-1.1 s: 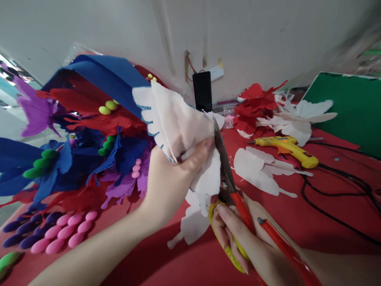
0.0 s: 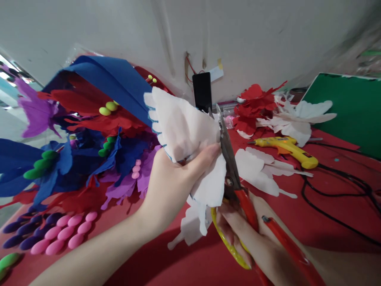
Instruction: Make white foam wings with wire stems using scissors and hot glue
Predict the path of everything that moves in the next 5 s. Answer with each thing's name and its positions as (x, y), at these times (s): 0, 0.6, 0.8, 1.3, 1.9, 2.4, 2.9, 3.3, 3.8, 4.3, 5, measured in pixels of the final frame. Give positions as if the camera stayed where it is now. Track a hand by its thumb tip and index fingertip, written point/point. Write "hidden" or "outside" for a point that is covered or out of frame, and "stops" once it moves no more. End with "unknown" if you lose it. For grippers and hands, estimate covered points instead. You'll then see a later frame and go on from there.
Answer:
scissors with red and yellow handles: (232, 189) (224, 178) (234, 162) (252, 127) (234, 125) (219, 128) (227, 127) stops
white foam wing with blue outline: (192, 145) (181, 135) (173, 130) (189, 147) (199, 205) (196, 197) (195, 195) (175, 177) (185, 186) (194, 195) (193, 194)
plain white foam wing: (256, 172) (256, 172) (256, 172) (256, 172) (256, 172) (256, 172) (256, 172) (250, 189) (210, 194) (216, 193) (216, 193)
plain white foam wing: (275, 166) (275, 166) (275, 166) (275, 166) (275, 166) (275, 166) (275, 166) (275, 166) (275, 166) (275, 166) (262, 176)
left hand: (219, 144)/(213, 156) (205, 135)/(200, 137) (200, 129)/(192, 132) (209, 147)/(201, 153) (216, 206)/(210, 208) (213, 200)/(208, 208) (213, 197)/(208, 200) (196, 178)/(186, 184) unknown
right hand: (214, 201)/(207, 210) (211, 194)/(208, 186) (223, 165)/(224, 183) (254, 133)/(251, 127) (238, 132)/(233, 125) (220, 132)/(215, 131) (241, 166)/(240, 160) (233, 170)/(234, 169) (205, 183)/(207, 181) unknown

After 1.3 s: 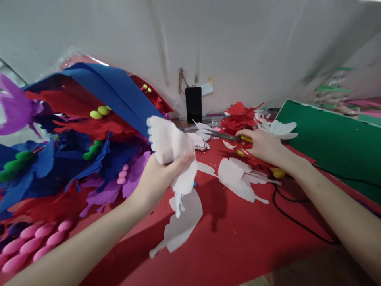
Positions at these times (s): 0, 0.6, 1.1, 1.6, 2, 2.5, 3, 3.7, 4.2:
scissors with red and yellow handles: (236, 139) (221, 136) (207, 138) (215, 138) stops
white foam wing with blue outline: (177, 155) (184, 212) (181, 204) (180, 201) (162, 183) (171, 192) (179, 201) (179, 200) (175, 206)
plain white foam wing: (236, 180) (236, 180) (236, 180) (236, 180) (228, 192) (195, 199) (199, 199) stops
plain white foam wing: (252, 173) (252, 173) (252, 173) (252, 173) (252, 173) (252, 173) (252, 173) (240, 180) (243, 182)
left hand: (195, 156)/(188, 161) (200, 212)/(195, 214) (197, 206)/(192, 214) (197, 203)/(193, 207) (181, 185)/(173, 191) unknown
right hand: (236, 145)/(235, 140) (224, 143)/(219, 137) (208, 142)/(203, 140) (225, 174)/(224, 169) (216, 178)/(217, 177) (191, 190)/(193, 188) unknown

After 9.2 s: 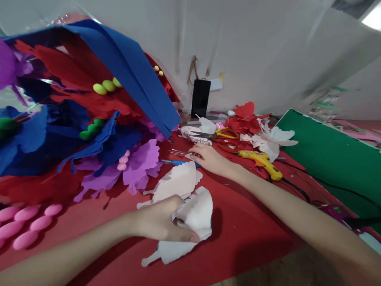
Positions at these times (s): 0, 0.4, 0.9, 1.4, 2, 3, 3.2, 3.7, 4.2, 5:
white foam wing with blue outline: (190, 222) (188, 208) (203, 182) (207, 189) (205, 190) (204, 201) (211, 202) (219, 203) (210, 201) (209, 212)
stack of white foam wings: hidden hidden hidden hidden hidden (184, 184) (183, 183) (183, 173) (168, 182) (168, 182)
left hand: (199, 241)/(186, 234) (201, 230)/(192, 224) (205, 209)/(193, 214) (214, 219)/(208, 206) (215, 213)/(203, 213) (165, 178)/(169, 184) (162, 178)/(168, 183) (183, 192)/(195, 186) (180, 195)/(196, 185) (202, 222)/(206, 223)
right hand: (193, 156)/(187, 157) (196, 155)/(191, 172) (212, 177)/(208, 175) (208, 188)/(206, 189) (207, 190)/(207, 193) (215, 203)/(204, 180) (222, 201)/(208, 179) (226, 190)/(218, 191) (209, 184)/(205, 183) (204, 156)/(203, 158)

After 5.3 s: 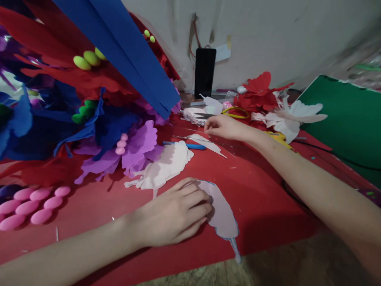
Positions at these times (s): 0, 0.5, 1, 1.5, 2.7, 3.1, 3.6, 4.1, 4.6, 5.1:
white foam wing with blue outline: (219, 211) (220, 211) (221, 212) (214, 220) (204, 221) (204, 222) (203, 221) (204, 220) (203, 164) (203, 164)
thin wire stem: hidden (204, 133) (206, 128) (220, 172) (211, 189) (211, 188) (212, 185) (209, 188) (214, 179) (228, 170)
left hand: (205, 215)/(212, 216) (204, 220)/(211, 219) (205, 221)/(211, 220) (198, 234)/(203, 235) (187, 225)/(197, 218) (188, 226)/(201, 206) (190, 226)/(201, 208) (185, 227)/(201, 207) (174, 214)/(190, 191) (210, 178)/(217, 183)
right hand: (207, 133)/(204, 135) (210, 138)/(207, 140) (207, 131)/(207, 135) (225, 166)/(227, 172) (215, 184)/(214, 190) (215, 183)/(213, 188) (213, 183)/(214, 189) (212, 185)/(211, 191) (217, 176)/(217, 182) (225, 177)/(221, 179)

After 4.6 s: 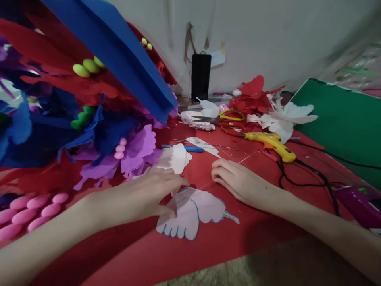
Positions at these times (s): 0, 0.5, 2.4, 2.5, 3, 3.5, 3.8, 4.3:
scissors with red and yellow handles: (219, 119) (219, 119) (219, 119) (219, 119) (219, 119) (219, 113) (225, 101) hidden
thin wire stem: (213, 181) (226, 172) (232, 152) (227, 148) (227, 146) (227, 147) (227, 147) (227, 144)
left hand: (174, 217)/(190, 194) (209, 180)/(216, 185) (216, 178)/(212, 183) (212, 174)/(208, 180) stops
right hand: (216, 178)/(216, 184) (223, 178)/(220, 181) (242, 162)/(234, 157) (235, 119)/(230, 123) (217, 126)/(217, 118) (220, 123)/(219, 115) (224, 113)/(219, 99) unknown

